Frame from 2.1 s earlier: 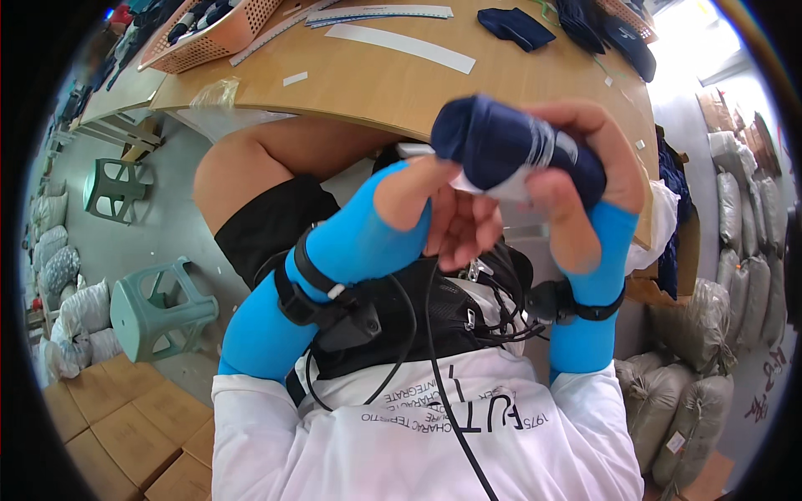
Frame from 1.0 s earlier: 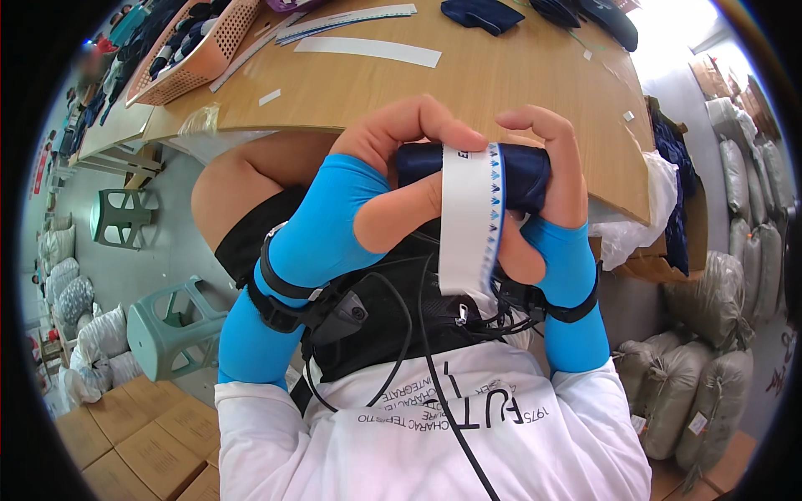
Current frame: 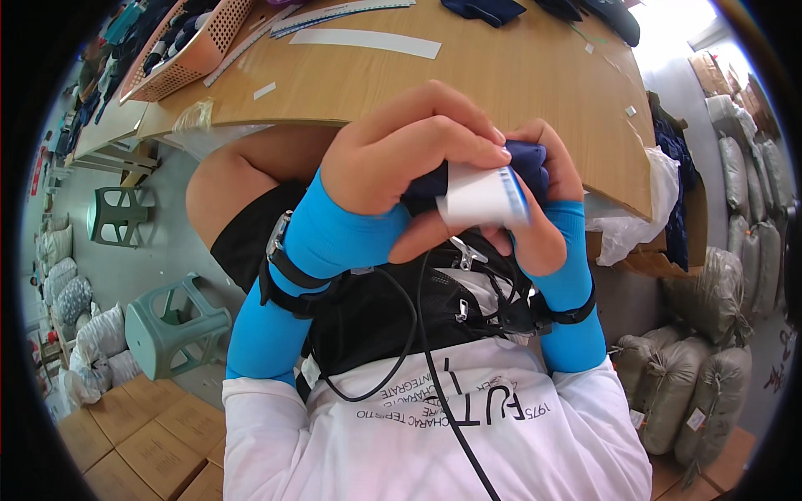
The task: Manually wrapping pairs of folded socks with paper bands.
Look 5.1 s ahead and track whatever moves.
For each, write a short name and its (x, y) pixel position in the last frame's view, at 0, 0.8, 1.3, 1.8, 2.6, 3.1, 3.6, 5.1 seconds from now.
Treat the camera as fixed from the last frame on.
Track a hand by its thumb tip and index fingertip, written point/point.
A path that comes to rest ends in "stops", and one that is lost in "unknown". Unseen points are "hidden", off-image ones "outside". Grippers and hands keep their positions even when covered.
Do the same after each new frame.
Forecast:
rolled navy socks: (482, 169) (508, 207) (507, 208) (494, 215) (487, 173) (479, 180) (460, 153) (135, 34)
white paper band with blue trim: (482, 195) (467, 221) (467, 219) (486, 222) (496, 174) (479, 180) (455, 153) (138, 31)
left hand: (484, 218)/(492, 165) (478, 235)/(493, 213) (480, 244)/(495, 208) (481, 240)/(484, 206) (478, 225)/(455, 130) (451, 166)/(437, 164) (411, 128)/(429, 126) (130, 48)/(117, 51)
right hand: (490, 177)/(500, 139) (461, 229)/(493, 163) (465, 227)/(493, 165) (471, 282)/(510, 181) (509, 194)/(516, 145) (516, 205)/(522, 148) (487, 191)/(505, 134) (500, 115)/(499, 90)

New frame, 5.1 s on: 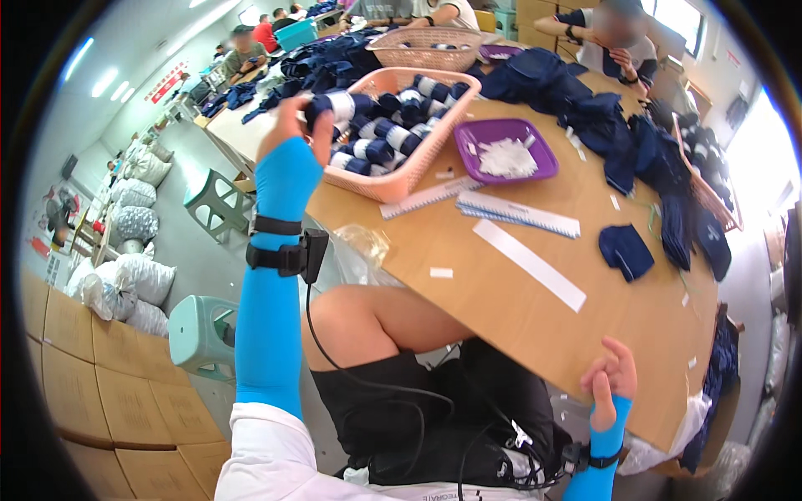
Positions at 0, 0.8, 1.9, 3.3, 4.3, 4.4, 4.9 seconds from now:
rolled navy socks: hidden hidden hidden hidden (574, 127) (609, 267) (587, 357)
left hand: (327, 122)/(310, 109) (412, 134)/(424, 123) (442, 107)/(438, 95) (415, 94)/(421, 84) (554, 150)/(565, 107) (592, 280)/(613, 241) (450, 93)/(450, 82)
right hand: (600, 372)/(606, 339) (616, 385)/(618, 363) (614, 395)/(616, 375) (616, 398)/(615, 375) (609, 395)/(624, 354) (586, 397)/(622, 341) (562, 370)/(580, 341)

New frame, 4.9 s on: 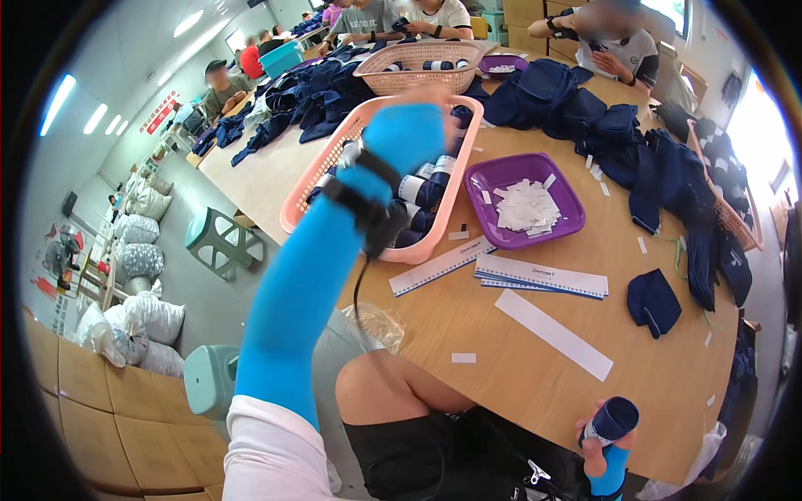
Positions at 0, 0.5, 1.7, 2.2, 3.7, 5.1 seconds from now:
rolled navy socks: (609, 422) (612, 436) (611, 433) (611, 433) (611, 442) (612, 445)
navy sock roll with white band: hidden hidden (440, 102) (456, 123) (609, 405) (607, 408)
left hand: (459, 134)/(456, 117) (410, 135)/(393, 136) (425, 112)/(434, 93) (452, 143)/(463, 112) (496, 232)/(524, 216) (388, 214)/(399, 190)
right hand: (585, 441)/(603, 402) (584, 454)/(600, 415) (584, 452)/(600, 415) (584, 450)/(602, 414) (584, 465)/(591, 427) (591, 469)/(594, 430)

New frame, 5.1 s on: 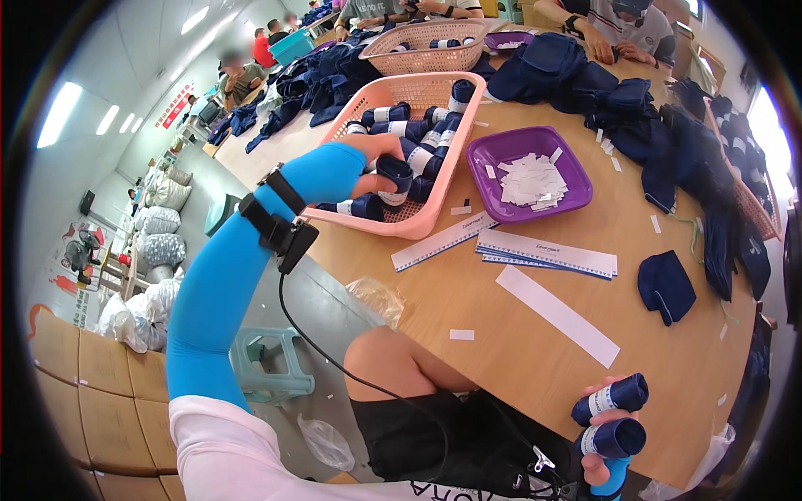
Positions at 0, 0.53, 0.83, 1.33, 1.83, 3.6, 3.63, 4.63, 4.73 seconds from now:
navy sock roll with white band: (393, 180) (388, 198) (392, 198) (392, 198) (392, 198) hidden hidden hidden hidden
left hand: (388, 191)/(399, 167) (395, 177)/(411, 173) (421, 177)/(440, 172) (406, 140)/(411, 122) (375, 153)/(381, 124) (458, 101)/(460, 79) (459, 103)/(458, 81) (425, 155)/(426, 93) (491, 268)/(515, 203)

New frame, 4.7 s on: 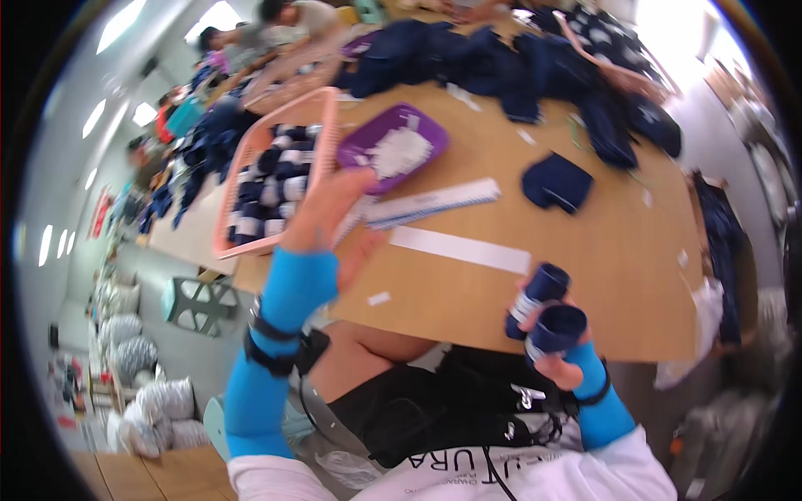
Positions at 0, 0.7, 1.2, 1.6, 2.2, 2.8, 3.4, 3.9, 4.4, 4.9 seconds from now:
rolled navy socks: (554, 332) (564, 356) (635, 277) (602, 302) (587, 283) (592, 302) (597, 304) (594, 306) stops
white paper band with blue trim: (535, 347) (577, 372) (633, 290) (600, 302) (587, 283) (594, 299) (601, 304) (598, 305) (587, 304) (592, 302)
navy sock roll with white band: (535, 298) (544, 317) (553, 212) stops
left hand: (369, 231)/(363, 172) (548, 342)/(558, 288) (556, 282)/(572, 238) (576, 309)/(605, 287) (585, 287)/(581, 273) (586, 317)/(595, 291) (585, 322)/(598, 301) (585, 324)/(600, 301) (581, 295)/(577, 274) (592, 321)/(593, 290)
right hand: (535, 367)/(526, 315) (559, 386)/(542, 349) (619, 293)/(635, 271) (598, 323)/(618, 285) (589, 316)/(598, 280) (591, 317)/(606, 288) (595, 319)/(608, 283) (594, 321)/(609, 285) (591, 326)/(602, 290) (595, 322)/(602, 283)

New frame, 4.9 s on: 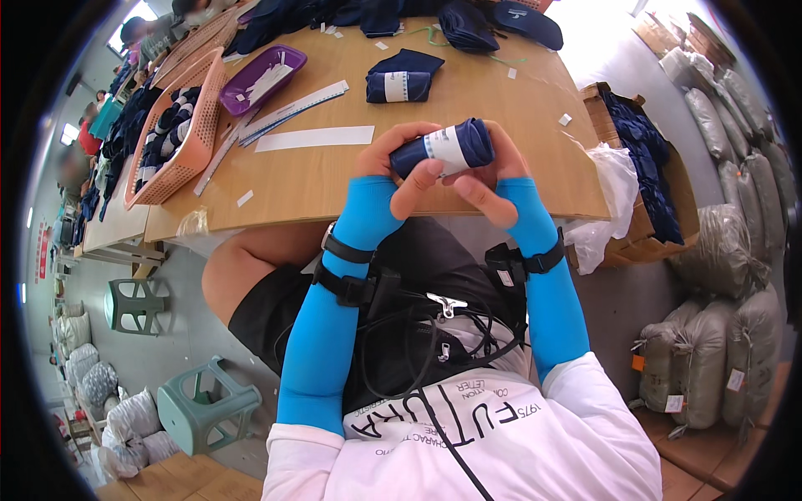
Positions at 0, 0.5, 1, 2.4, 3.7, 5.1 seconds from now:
rolled navy socks: (441, 150) (447, 165) (450, 164) (465, 153) (440, 131) (436, 129)
white paper band with blue trim: (445, 150) (446, 162) (441, 162) (452, 160) (432, 140) (279, 162)
left hand: (444, 163)/(440, 136) (443, 168)/(445, 143) (439, 171)/(444, 158) (447, 151)/(445, 142) (431, 160)/(430, 136) (411, 231)/(430, 190)
right hand: (455, 172)/(460, 138) (456, 184)/(459, 140) (452, 184)/(451, 144) (481, 146)/(475, 138) (459, 115)/(448, 130) (461, 176)/(457, 144)

